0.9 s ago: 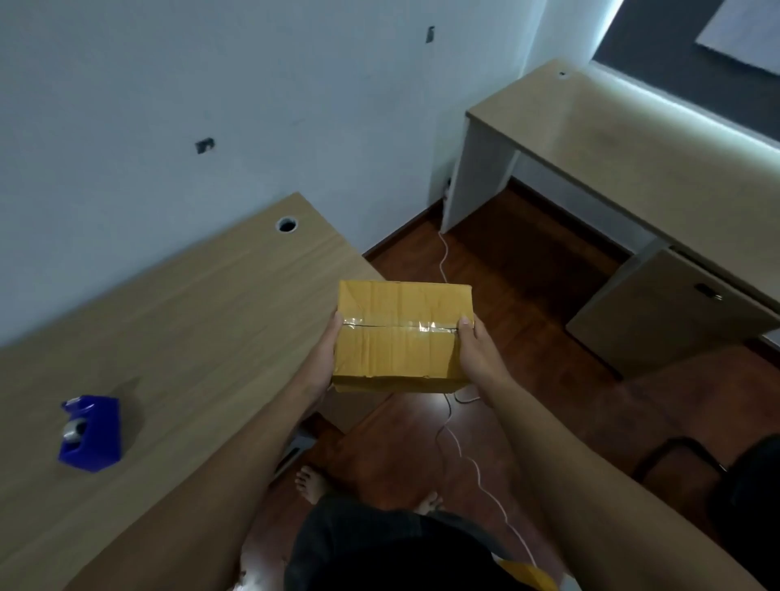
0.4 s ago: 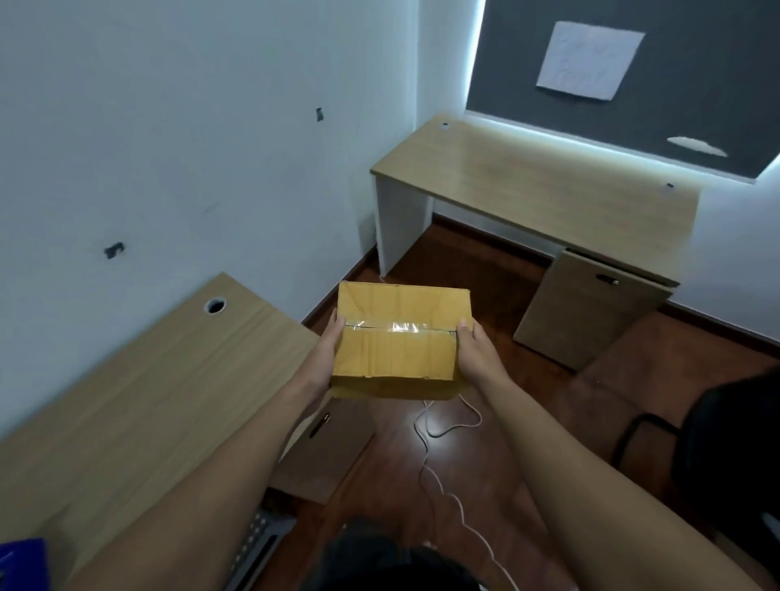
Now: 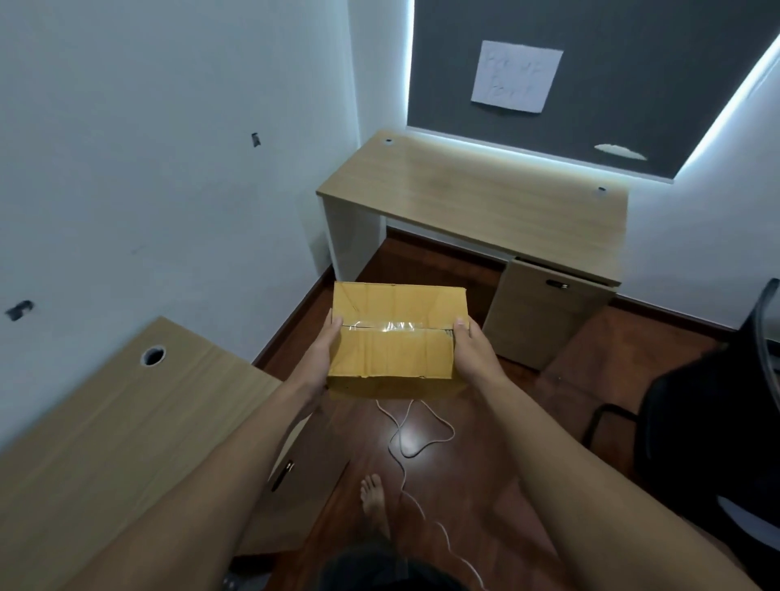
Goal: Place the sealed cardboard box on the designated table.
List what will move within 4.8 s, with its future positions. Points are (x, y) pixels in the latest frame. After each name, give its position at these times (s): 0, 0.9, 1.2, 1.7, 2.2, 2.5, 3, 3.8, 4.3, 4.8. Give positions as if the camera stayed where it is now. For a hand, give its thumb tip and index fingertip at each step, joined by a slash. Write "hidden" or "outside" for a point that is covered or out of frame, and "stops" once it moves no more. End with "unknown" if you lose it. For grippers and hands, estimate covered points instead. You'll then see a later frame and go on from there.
sealed yellow-brown cardboard box: (397, 338) (434, 241) (457, 218) (473, 191) (467, 161) (458, 152) (459, 148) (479, 153) (483, 144) (482, 140)
left hand: (340, 313)/(353, 313) (398, 208)/(396, 219) (422, 189)/(427, 191) (441, 163)/(445, 169) (439, 132)/(443, 142) (433, 126)/(438, 136) (436, 117)/(436, 134) (453, 132)/(455, 149) (460, 117)/(458, 141) (448, 129)/(450, 143)
right hand: (461, 315)/(449, 316) (489, 227)/(478, 230) (510, 202)/(501, 208) (524, 176)/(515, 184) (508, 150)/(503, 159) (497, 143)/(494, 154) (494, 138)/(491, 150) (508, 146)/(509, 154) (512, 135)/(511, 147) (514, 140)/(506, 156)

